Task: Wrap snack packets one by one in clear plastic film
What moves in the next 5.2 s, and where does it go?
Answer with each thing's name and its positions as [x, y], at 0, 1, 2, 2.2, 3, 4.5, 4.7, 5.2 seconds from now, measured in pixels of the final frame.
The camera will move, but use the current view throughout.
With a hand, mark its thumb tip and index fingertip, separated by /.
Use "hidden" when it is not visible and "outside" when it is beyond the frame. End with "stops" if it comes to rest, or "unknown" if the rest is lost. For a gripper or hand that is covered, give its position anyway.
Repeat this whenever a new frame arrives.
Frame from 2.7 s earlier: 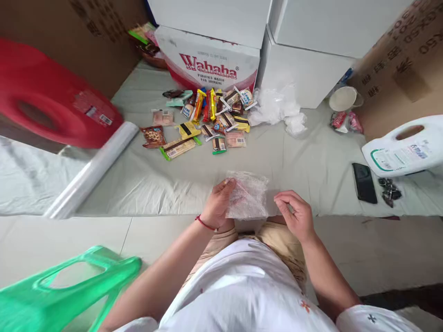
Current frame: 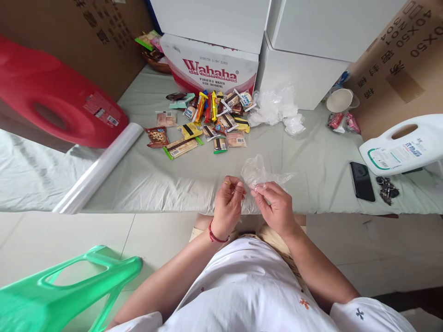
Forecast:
clear plastic film sheet: [262, 177] [257, 177] [254, 173] [254, 176] [251, 180] [244, 183] stops
pale pink snack packet: [236, 139] [236, 139] [236, 139] [236, 139] [236, 139] [236, 139] [235, 139] [244, 127]
left hand: [246, 182]/[243, 190] [240, 174]/[236, 179] [245, 174]/[252, 169] [245, 185]/[250, 170] [234, 195]/[221, 164] [228, 176]/[226, 163] [232, 183]/[225, 163] [234, 184]/[227, 163]
right hand: [254, 192]/[247, 192] [267, 185]/[260, 184] [273, 145]/[272, 151] [275, 141]/[274, 148] [277, 158]/[276, 153] [222, 209]/[212, 202] [239, 148]/[233, 137] [238, 132]/[242, 126]

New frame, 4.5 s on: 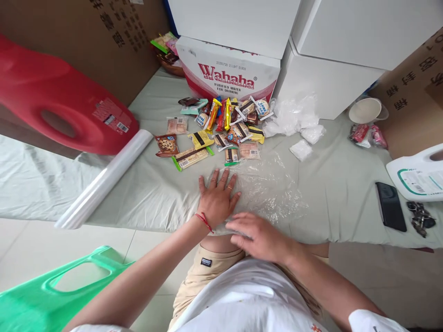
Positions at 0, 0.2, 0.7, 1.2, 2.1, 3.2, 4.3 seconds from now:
pale pink snack packet: [249, 150] [249, 151] [259, 138] [253, 198] stops
pale pink snack packet: [177, 125] [177, 125] [177, 125] [177, 125] [172, 128] [252, 198] [253, 195]
left hand: [241, 193]/[238, 176] [244, 200]/[237, 176] [246, 202]/[239, 177] [240, 194]/[238, 176] [237, 192]/[238, 176] [238, 191]/[239, 175] [229, 185]/[229, 169]
right hand: [234, 234]/[222, 225] [254, 162]/[248, 149] [253, 144]/[258, 137] [257, 209]/[246, 192] [172, 133]/[171, 118] [261, 208]/[248, 192] [253, 190]/[246, 166]

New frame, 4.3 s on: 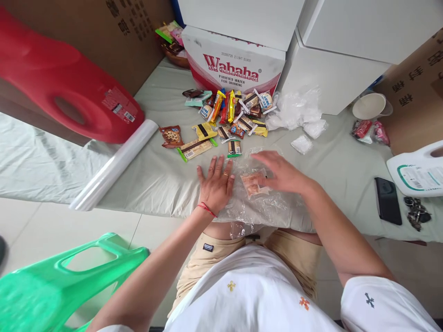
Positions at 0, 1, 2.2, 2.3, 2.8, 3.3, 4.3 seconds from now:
clear plastic film sheet: [260, 192] [254, 198] [266, 197] [264, 196] [254, 191] [253, 189] [250, 186]
pale pink snack packet: [254, 183] [254, 183] [264, 185] [263, 186] [256, 186] stops
left hand: [232, 176]/[231, 161] [221, 191]/[227, 197] [248, 195]/[260, 196] [247, 194]/[260, 197] [233, 183]/[246, 183] [246, 197]/[247, 202] [231, 179]/[229, 183]
right hand: [254, 181]/[248, 158] [277, 183]/[270, 187] [281, 209]/[273, 207] [279, 199]/[270, 197] [262, 178]/[258, 178] [262, 179]/[259, 180] [264, 178]/[265, 182]

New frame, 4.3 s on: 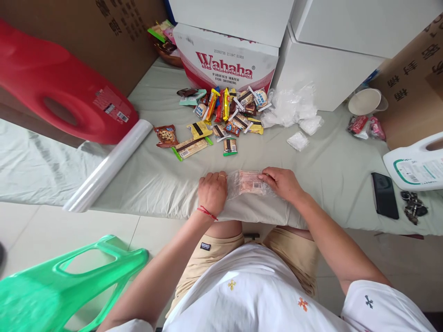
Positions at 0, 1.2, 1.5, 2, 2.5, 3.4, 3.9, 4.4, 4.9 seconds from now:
clear plastic film sheet: [246, 184] [269, 181] [267, 183] [272, 180] [272, 179] [272, 183] [254, 181] [252, 185] [250, 188]
pale pink snack packet: [252, 183] [251, 183] [254, 183] [254, 181] [258, 181] [262, 182] [259, 183] [255, 185] [251, 186]
left hand: [226, 177]/[226, 181] [246, 169]/[241, 178] [247, 179]/[251, 177] [251, 187]/[238, 162] [251, 184]/[258, 176] [252, 186]/[256, 176] [254, 185]/[260, 175] [248, 184]/[259, 182] [247, 183]/[258, 174]
right hand: [260, 176]/[261, 179] [246, 187]/[241, 177] [252, 187]/[246, 169] [253, 186]/[247, 178] [252, 185]/[247, 178] [273, 171]/[275, 174] [255, 177]/[250, 176] [244, 189]/[245, 176] [252, 218]/[243, 209]

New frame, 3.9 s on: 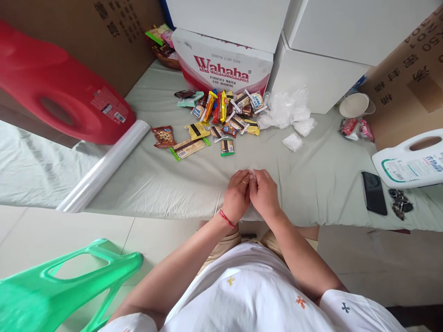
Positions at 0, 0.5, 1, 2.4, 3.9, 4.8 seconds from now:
clear plastic film sheet: [251, 176] [250, 179] [248, 182] [254, 201] hidden [367, 124]
pale pink snack packet: [257, 181] [252, 182] [247, 183] [254, 203] hidden [367, 124]
left hand: [251, 184]/[256, 174] [246, 182]/[256, 181] [244, 182]/[255, 173] [252, 179]/[248, 179] [214, 183]/[216, 183] [217, 185]/[221, 185]
right hand: [252, 176]/[247, 175] [241, 188]/[242, 176] [249, 216]/[240, 207] [251, 189]/[250, 183] unknown

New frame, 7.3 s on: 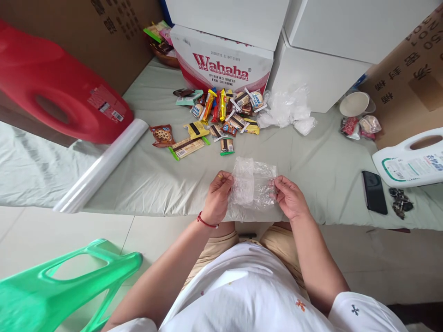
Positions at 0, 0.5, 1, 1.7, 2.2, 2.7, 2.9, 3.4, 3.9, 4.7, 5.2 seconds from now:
clear plastic film sheet: [253, 183] [261, 185] [254, 184] [250, 184] [264, 177] [260, 186] [250, 172] [254, 168] [253, 164] [252, 164] [248, 160]
left hand: [235, 176]/[231, 182] [231, 178]/[226, 178] [225, 170]/[221, 176] [272, 194]/[262, 200] [256, 175]/[250, 183] [231, 175]/[223, 180] [214, 162]/[205, 162] [238, 182]/[244, 189] [247, 189]/[250, 195] [240, 193]/[244, 199] [210, 181]/[216, 185]
right hand: [275, 179]/[276, 184] [277, 179]/[276, 183] [286, 181]/[286, 185] [278, 184]/[279, 192] [290, 195]/[282, 174] [291, 162]/[291, 171] [279, 157]/[281, 165] [277, 150]/[281, 157] [273, 161]/[271, 175] [261, 152]/[267, 156] [275, 157]/[281, 159]

